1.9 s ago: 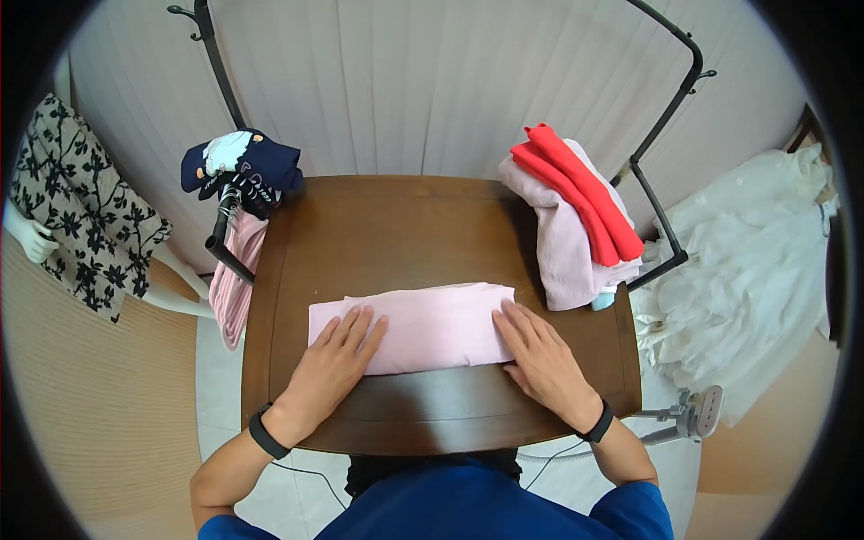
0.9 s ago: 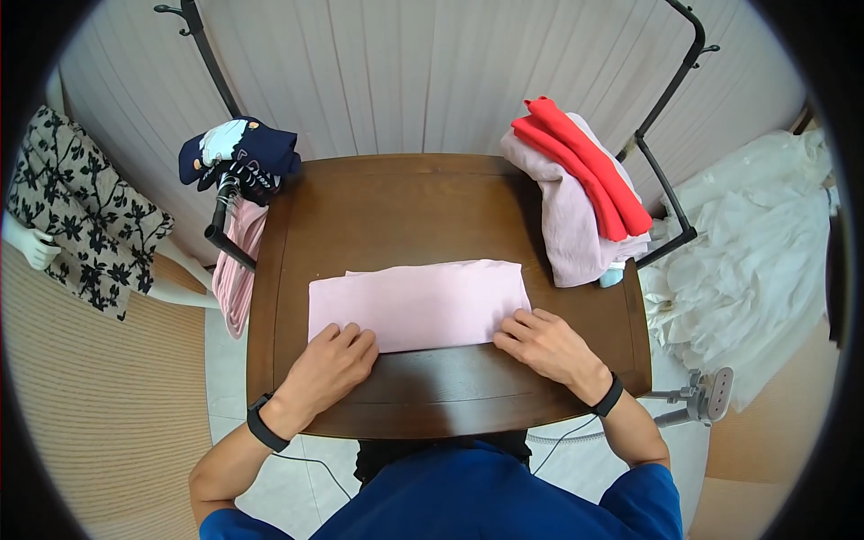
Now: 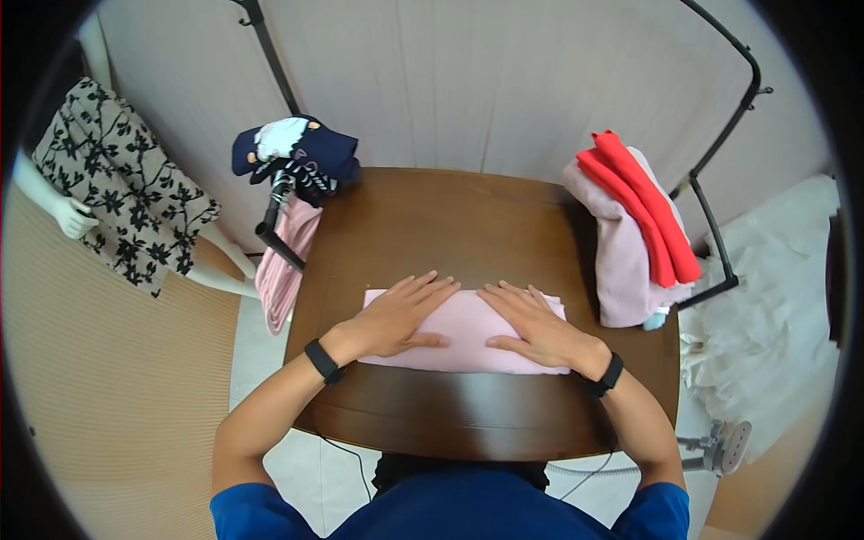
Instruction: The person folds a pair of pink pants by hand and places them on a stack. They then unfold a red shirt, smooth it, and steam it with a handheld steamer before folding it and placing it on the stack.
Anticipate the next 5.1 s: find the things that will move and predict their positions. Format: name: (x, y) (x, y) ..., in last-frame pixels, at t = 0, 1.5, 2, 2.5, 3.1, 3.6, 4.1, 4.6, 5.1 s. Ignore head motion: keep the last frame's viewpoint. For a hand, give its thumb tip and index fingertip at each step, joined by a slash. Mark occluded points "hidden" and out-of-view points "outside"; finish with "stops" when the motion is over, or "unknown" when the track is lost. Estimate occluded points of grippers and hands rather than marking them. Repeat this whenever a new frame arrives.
folded pink pants: (466, 331) (464, 333) (463, 361) (478, 350) (445, 343) (427, 360) (431, 348) (444, 358) (449, 356)
left hand: (445, 350)/(453, 287) (460, 372)/(467, 293) (443, 402)/(483, 331) (425, 360)/(406, 302) (452, 379)/(463, 351) (399, 414)/(436, 365) (441, 372)/(447, 342) (453, 391)/(461, 353) (454, 381)/(467, 348)
right hand: (490, 347)/(485, 295) (488, 334)/(489, 294) (482, 379)/(496, 348) (509, 367)/(518, 353) (506, 392)/(520, 388) (492, 420)/(509, 411) (497, 394)/(513, 327) (483, 378)/(498, 352) (501, 353)/(510, 362)

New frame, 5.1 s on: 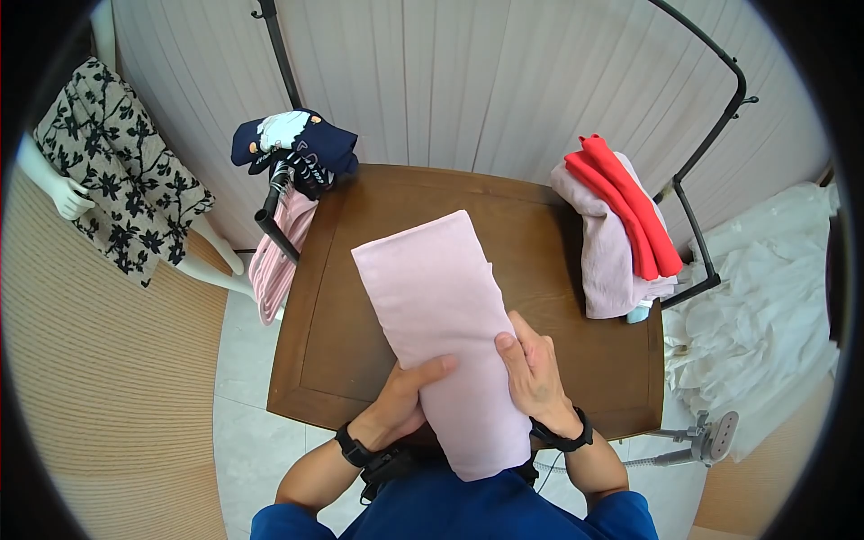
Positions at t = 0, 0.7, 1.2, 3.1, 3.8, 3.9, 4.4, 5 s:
folded pink pants: (445, 337) (467, 323) (470, 327) stops
left hand: (451, 360)/(461, 332) (498, 389)/(487, 339) (496, 377)/(488, 339) unknown
right hand: (495, 332)/(503, 344) (527, 308)/(524, 329) stops

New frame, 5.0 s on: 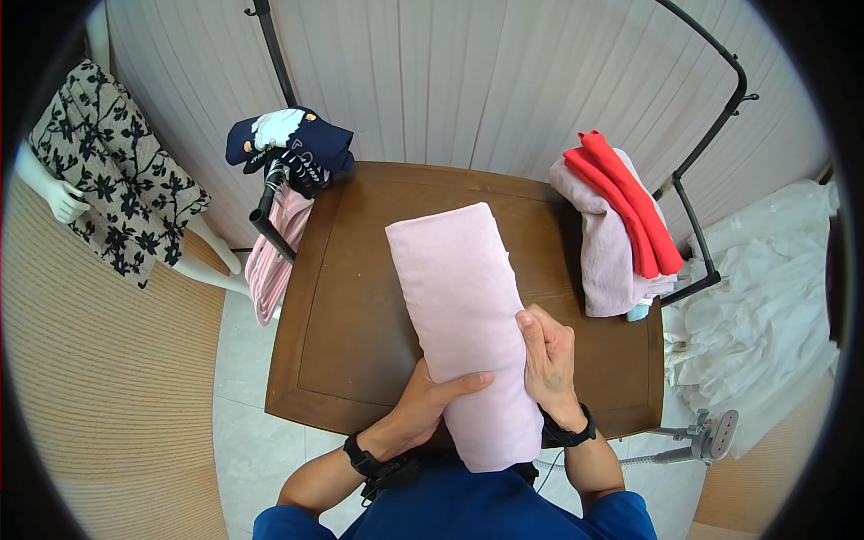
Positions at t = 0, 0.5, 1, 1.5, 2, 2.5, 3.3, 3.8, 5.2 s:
folded pink pants: (466, 331) (460, 333) (428, 310) (426, 314) (431, 346) (436, 366) (472, 335) (405, 278) (268, 187)
left hand: (491, 376)/(482, 341) (478, 363)/(478, 336) (448, 331)/(449, 308) (447, 334)/(439, 308) (373, 321)/(409, 302) (339, 313)/(371, 280) (475, 359)/(473, 329) (374, 269)/(373, 245) (226, 174)/(236, 183)
right hand: (521, 312)/(521, 337) (515, 314)/(515, 336) (502, 355)/(490, 334) (503, 344)/(499, 344) (513, 355)/(526, 373) (514, 375)/(539, 387) (544, 340)/(528, 332) (558, 346)/(536, 331) (565, 355)/(552, 334)

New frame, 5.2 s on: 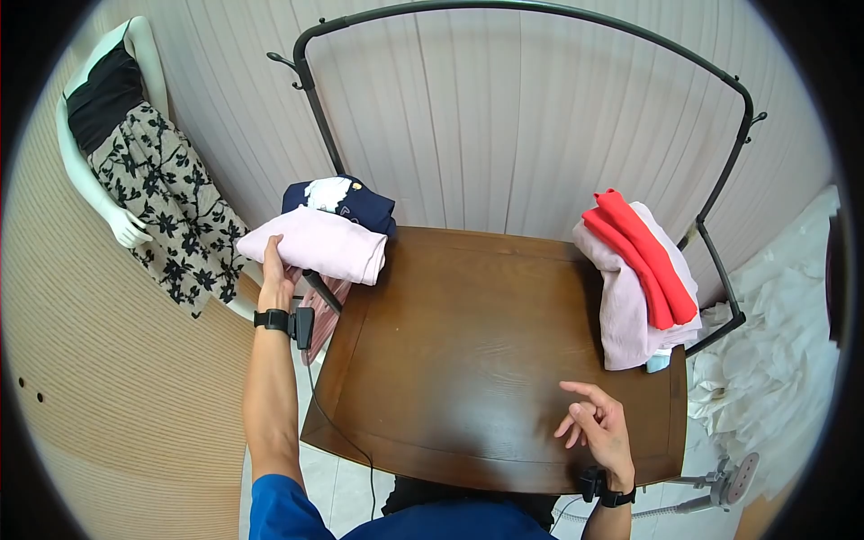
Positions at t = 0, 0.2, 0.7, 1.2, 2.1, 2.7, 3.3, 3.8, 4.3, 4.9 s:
folded pink pants: (319, 246) (322, 243) (328, 246) (326, 246) (334, 250) stops
left hand: (281, 232)/(290, 240) (282, 233)/(293, 239) (290, 230)/(300, 235) (289, 235)/(284, 243) (348, 241)/(309, 211) (344, 240)/(310, 213) (342, 237)/(310, 212) (337, 232)/(307, 211) (412, 286)/(435, 281) (460, 321)/(492, 320)
right hand: (572, 405)/(562, 386) (569, 404)/(558, 385) (564, 400)/(554, 382) (565, 401)/(554, 384) (556, 399)/(545, 382) (552, 396)/(540, 381) (554, 397)/(540, 382) (571, 386)/(566, 365) (647, 303)/(682, 258) (658, 305)/(668, 275)

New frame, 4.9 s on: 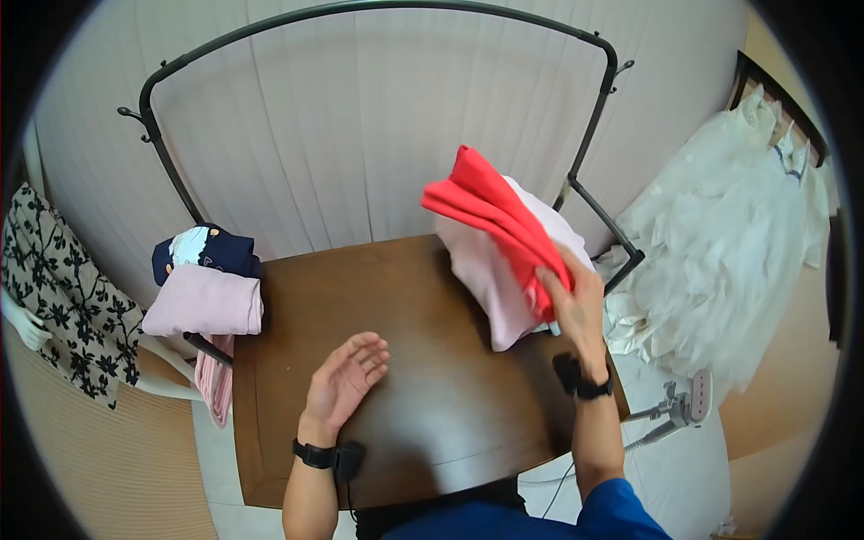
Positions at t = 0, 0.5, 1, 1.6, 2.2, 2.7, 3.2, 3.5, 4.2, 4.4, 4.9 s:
red shirt: (502, 227) (380, 351) (391, 366) (421, 364) (407, 359) (399, 348) (400, 362) (407, 361) (446, 345) (466, 339) (451, 355)
left hand: (337, 346)/(370, 336) (348, 346)/(366, 331) (362, 350)/(379, 343) (382, 360)/(402, 348) (372, 367)/(385, 338) (339, 361)/(357, 345) (342, 364)/(366, 350) (330, 357)/(358, 342) (351, 348)/(368, 338) (366, 351)/(373, 338) (416, 400)/(411, 348)
right hand: (540, 272)/(544, 240) (422, 370)/(406, 358) (421, 372)/(405, 356) (432, 362)/(415, 349) (424, 375)/(414, 357) (440, 348)/(428, 326) (432, 371)/(433, 319) (445, 364)/(435, 343) (509, 329)/(482, 312) (515, 329)/(486, 309) (490, 358)/(456, 352)

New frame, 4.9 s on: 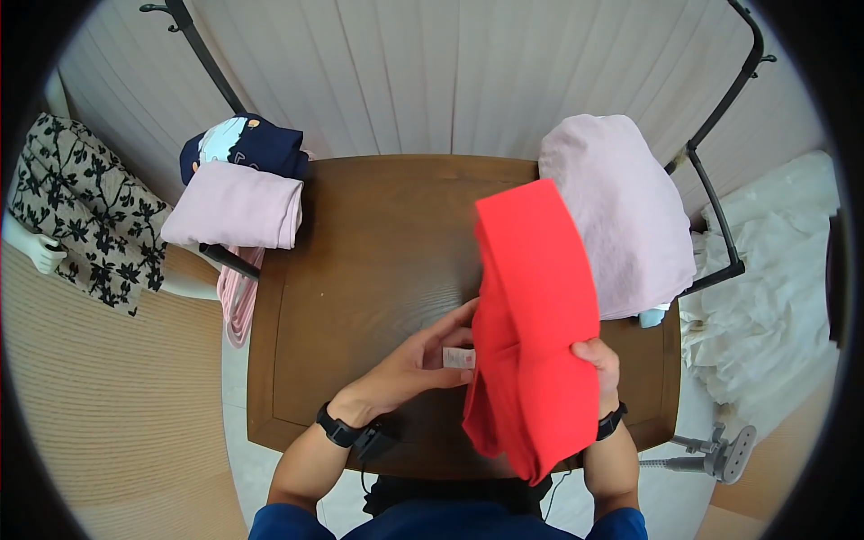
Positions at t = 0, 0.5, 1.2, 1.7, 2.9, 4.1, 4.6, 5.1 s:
red shirt: (533, 331) (522, 333) (511, 299) (501, 295) (480, 285) (417, 328) (422, 329) (434, 334)
left hand: (474, 379)/(482, 302) (464, 385)/(485, 326) (366, 273)/(403, 271) (354, 273)/(376, 264) (429, 302)/(479, 310) (319, 302)/(382, 273) (362, 315)/(419, 300) (387, 297)/(397, 298)
right hand: (578, 346)/(538, 325) (568, 359)/(529, 333) (647, 295)/(630, 272) (643, 282)/(620, 266) (569, 339)/(544, 286) (495, 448)/(457, 416) (486, 436)/(455, 400) (513, 361)/(504, 306)

